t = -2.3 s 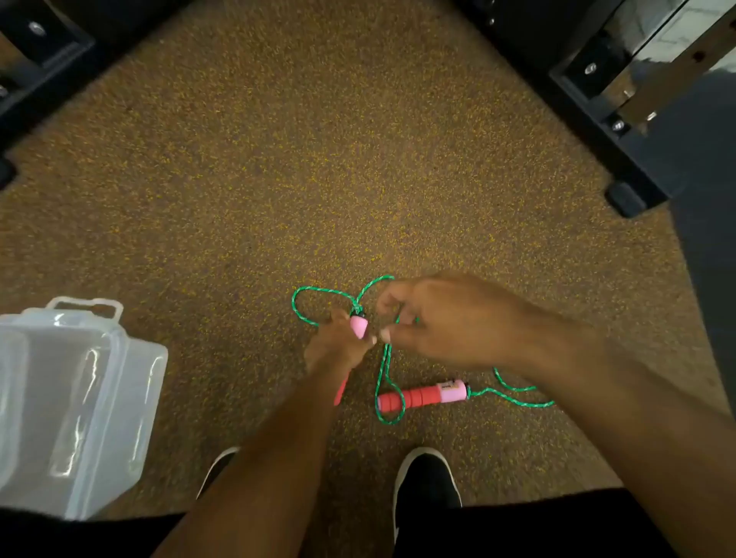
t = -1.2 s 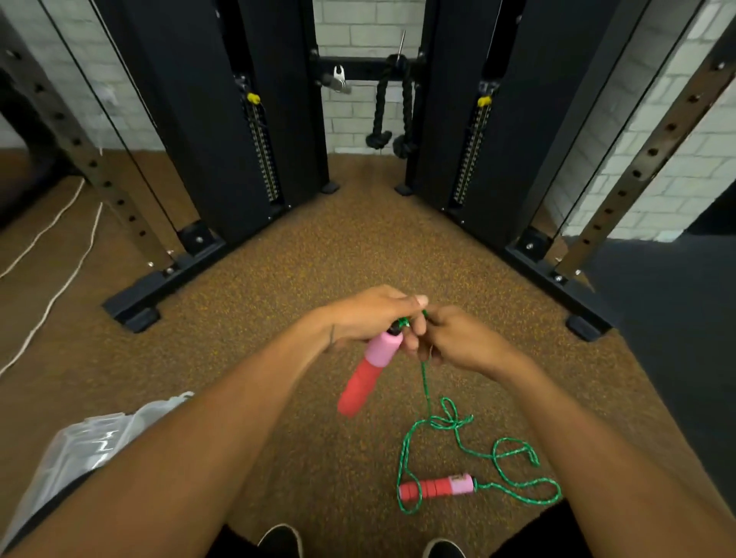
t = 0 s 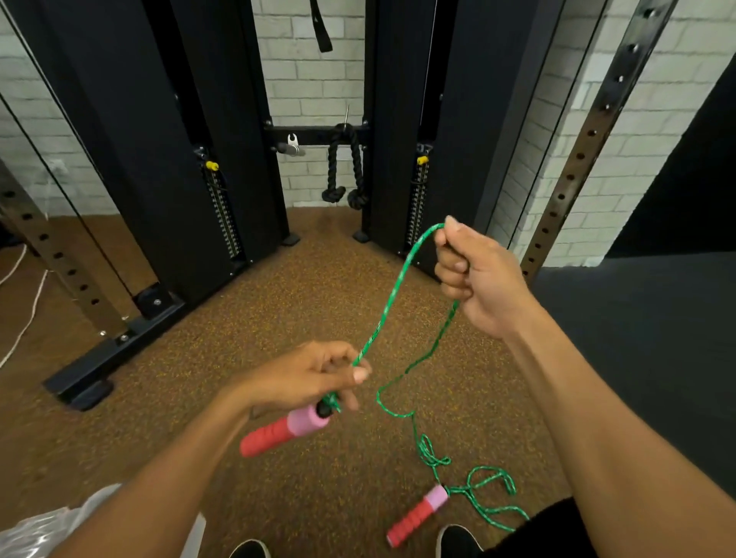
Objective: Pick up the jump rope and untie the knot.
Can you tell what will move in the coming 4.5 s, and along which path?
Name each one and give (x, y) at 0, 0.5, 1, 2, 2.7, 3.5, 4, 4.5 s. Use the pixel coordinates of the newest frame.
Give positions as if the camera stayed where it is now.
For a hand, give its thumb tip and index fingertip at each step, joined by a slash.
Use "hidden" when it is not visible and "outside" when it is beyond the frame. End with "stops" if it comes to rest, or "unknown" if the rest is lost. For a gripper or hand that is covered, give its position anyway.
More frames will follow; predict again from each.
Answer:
green jump rope with pink and red handles: (385, 316) (383, 351) (388, 265) (384, 282) (364, 288) (358, 262) (372, 316) (364, 271)
left hand: (371, 371)/(370, 376) (305, 257)/(320, 270) (291, 332)/(294, 323) (376, 289)/(392, 287) (287, 287)/(298, 305) (278, 279)/(289, 288) (367, 269)/(373, 252) (292, 263)/(300, 275)
right hand: (448, 220)/(438, 245) (420, 278)/(426, 308) (506, 197)/(501, 224) (388, 267)/(402, 295) (440, 279)/(454, 303) (436, 244)/(448, 274) (393, 256)/(399, 290) (430, 265)/(455, 297)

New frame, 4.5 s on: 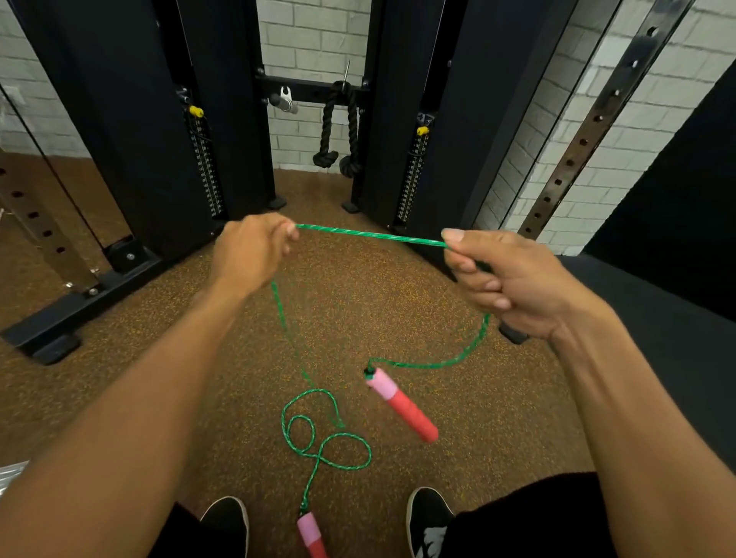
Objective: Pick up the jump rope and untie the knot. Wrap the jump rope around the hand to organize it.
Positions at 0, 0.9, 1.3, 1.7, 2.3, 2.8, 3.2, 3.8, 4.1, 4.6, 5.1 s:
green jump rope with pink and red handles: (370, 235) (444, 330) (369, 300) (396, 271) (391, 298) (398, 283) (404, 279) (390, 284) (392, 268) (379, 295) (392, 301)
left hand: (290, 222)/(297, 235) (457, 303)/(482, 335) (399, 256)/(424, 257) (365, 247)/(378, 203) (392, 301)/(422, 289) (410, 297)/(433, 286) (419, 299)/(440, 275) (405, 268)/(435, 245) (400, 253)/(420, 222) (385, 273)/(410, 266) (407, 280)/(435, 282)
right hand: (447, 231)/(471, 267) (474, 164)/(469, 190) (440, 272)/(451, 257) (404, 282)/(402, 312) (393, 281)/(399, 294) (417, 250)/(416, 263) (424, 244)/(411, 256) (408, 264)/(392, 263) (393, 271)/(387, 299) (385, 274)/(387, 285) (419, 242)/(409, 260)

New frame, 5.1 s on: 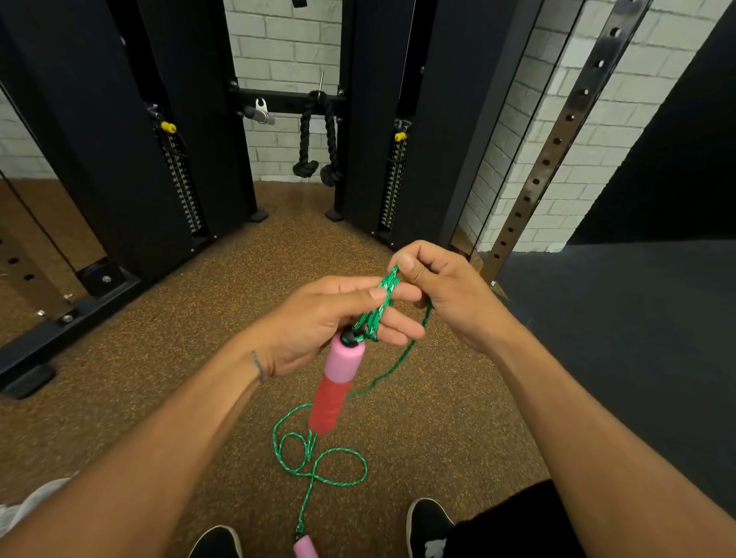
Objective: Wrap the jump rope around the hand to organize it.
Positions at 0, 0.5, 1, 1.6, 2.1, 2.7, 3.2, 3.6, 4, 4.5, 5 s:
green jump rope with pink and red handles: (373, 316) (372, 301) (352, 289) (357, 320) (362, 328) (357, 290) (348, 304) (367, 316) (366, 313) (351, 292) (350, 305)
left hand: (386, 293)/(416, 293) (378, 287)/(405, 262) (352, 278)/(361, 247) (369, 299)/(397, 298) (381, 310)/(406, 306) (366, 271)/(385, 244) (352, 287)/(377, 275) (378, 296)/(406, 291) (376, 297)/(402, 289) (361, 278)/(374, 253) (363, 290)/(374, 277)
right hand: (396, 254)/(388, 272) (389, 295)/(361, 291) (355, 318)/(357, 332) (383, 265)/(382, 277) (388, 253)/(384, 275) (364, 291)/(355, 310) (355, 310)/(359, 325) (388, 257)/(385, 273) (386, 264)/(377, 289) (347, 320)/(340, 342) (364, 321)/(374, 337)

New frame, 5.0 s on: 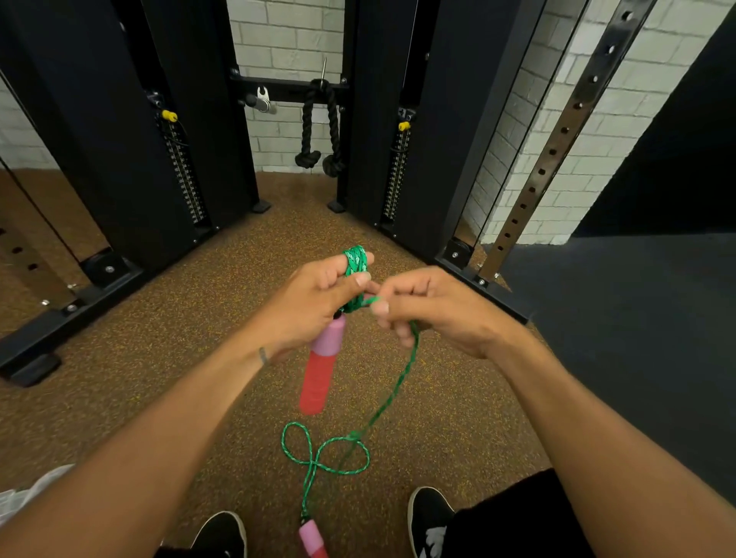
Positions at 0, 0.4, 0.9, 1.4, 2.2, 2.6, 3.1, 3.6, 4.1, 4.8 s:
green jump rope with pink and red handles: (354, 293) (375, 311) (372, 302) (351, 278) (363, 304) (362, 300) (323, 271) (357, 301) (363, 299) (365, 295)
left hand: (367, 279)/(378, 266) (384, 286)/(412, 290) (381, 280)/(410, 281) (353, 253)/(375, 242) (379, 282)/(402, 289) (371, 276)/(399, 279) (322, 239)/(342, 235) (369, 277)/(386, 294) (376, 282)/(401, 277) (377, 280)/(405, 269)
right hand: (369, 310)/(379, 325) (398, 237)/(397, 257) (384, 270)/(376, 283) (353, 321)/(346, 341) (383, 251)/(386, 264) (378, 262)/(359, 280) (345, 306)/(343, 336) (377, 269)/(376, 286) (386, 252)/(384, 279) (379, 277)/(359, 277)

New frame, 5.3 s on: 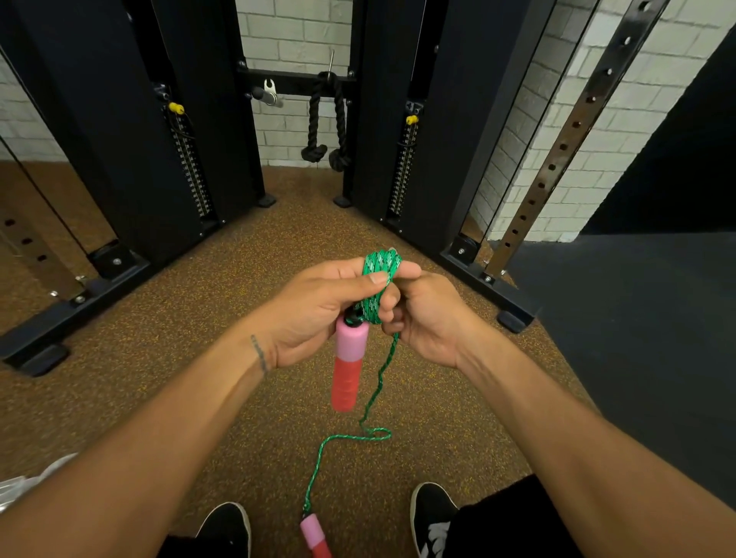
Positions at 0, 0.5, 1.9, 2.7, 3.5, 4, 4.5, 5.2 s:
green jump rope with pink and red handles: (375, 292) (346, 268) (378, 303) (365, 275) (348, 277) (372, 299) (389, 306) (358, 275)
left hand: (386, 279)/(412, 272) (345, 243)/(364, 232) (389, 283)/(416, 291) (379, 267)/(394, 241) (357, 255)/(374, 251) (379, 273)/(403, 289) (398, 298)/(428, 285) (365, 254)/(383, 235)
right hand: (384, 274)/(368, 274) (361, 287)/(360, 311) (389, 247)/(382, 271) (370, 296)/(367, 313) (369, 300)/(372, 316) (398, 240)/(401, 257) (392, 249)/(387, 272) (364, 308)/(349, 303)

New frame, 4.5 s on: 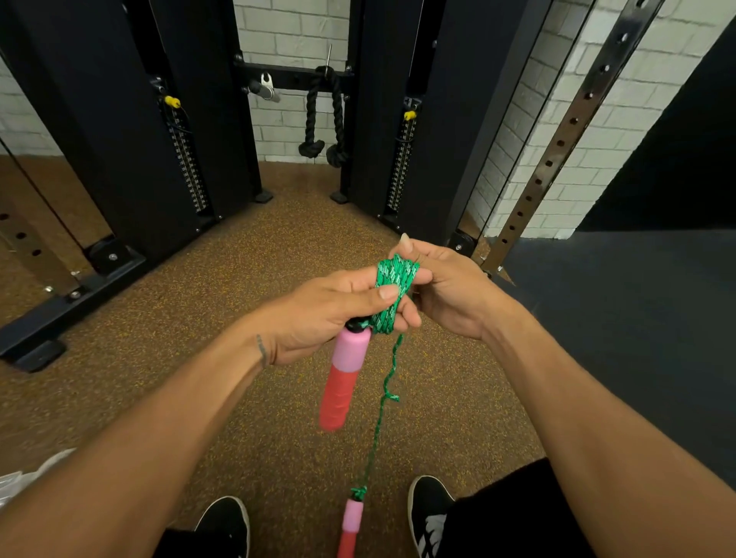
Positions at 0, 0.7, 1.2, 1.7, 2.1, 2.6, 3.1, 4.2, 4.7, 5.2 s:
green jump rope with pink and red handles: (389, 299) (358, 268) (359, 289) (368, 303) (371, 292) (344, 251) (348, 285) (376, 291) (346, 260) (336, 266)
left hand: (399, 291)/(428, 278) (365, 247)/(383, 229) (372, 272)/(387, 269) (387, 281)/(407, 292) (384, 270)/(415, 274) (350, 219)/(375, 212) (364, 246)/(364, 265) (392, 312)/(406, 296) (353, 237)/(376, 221) (344, 233)/(351, 233)
right hand: (392, 243)/(387, 266) (364, 301)/(349, 296) (377, 287)/(379, 300) (388, 257)/(393, 262) (392, 240)/(390, 258) (357, 297)/(351, 315) (357, 298)/(356, 314) (397, 255)/(382, 267) (372, 279)/(358, 293) (346, 331)/(368, 343)

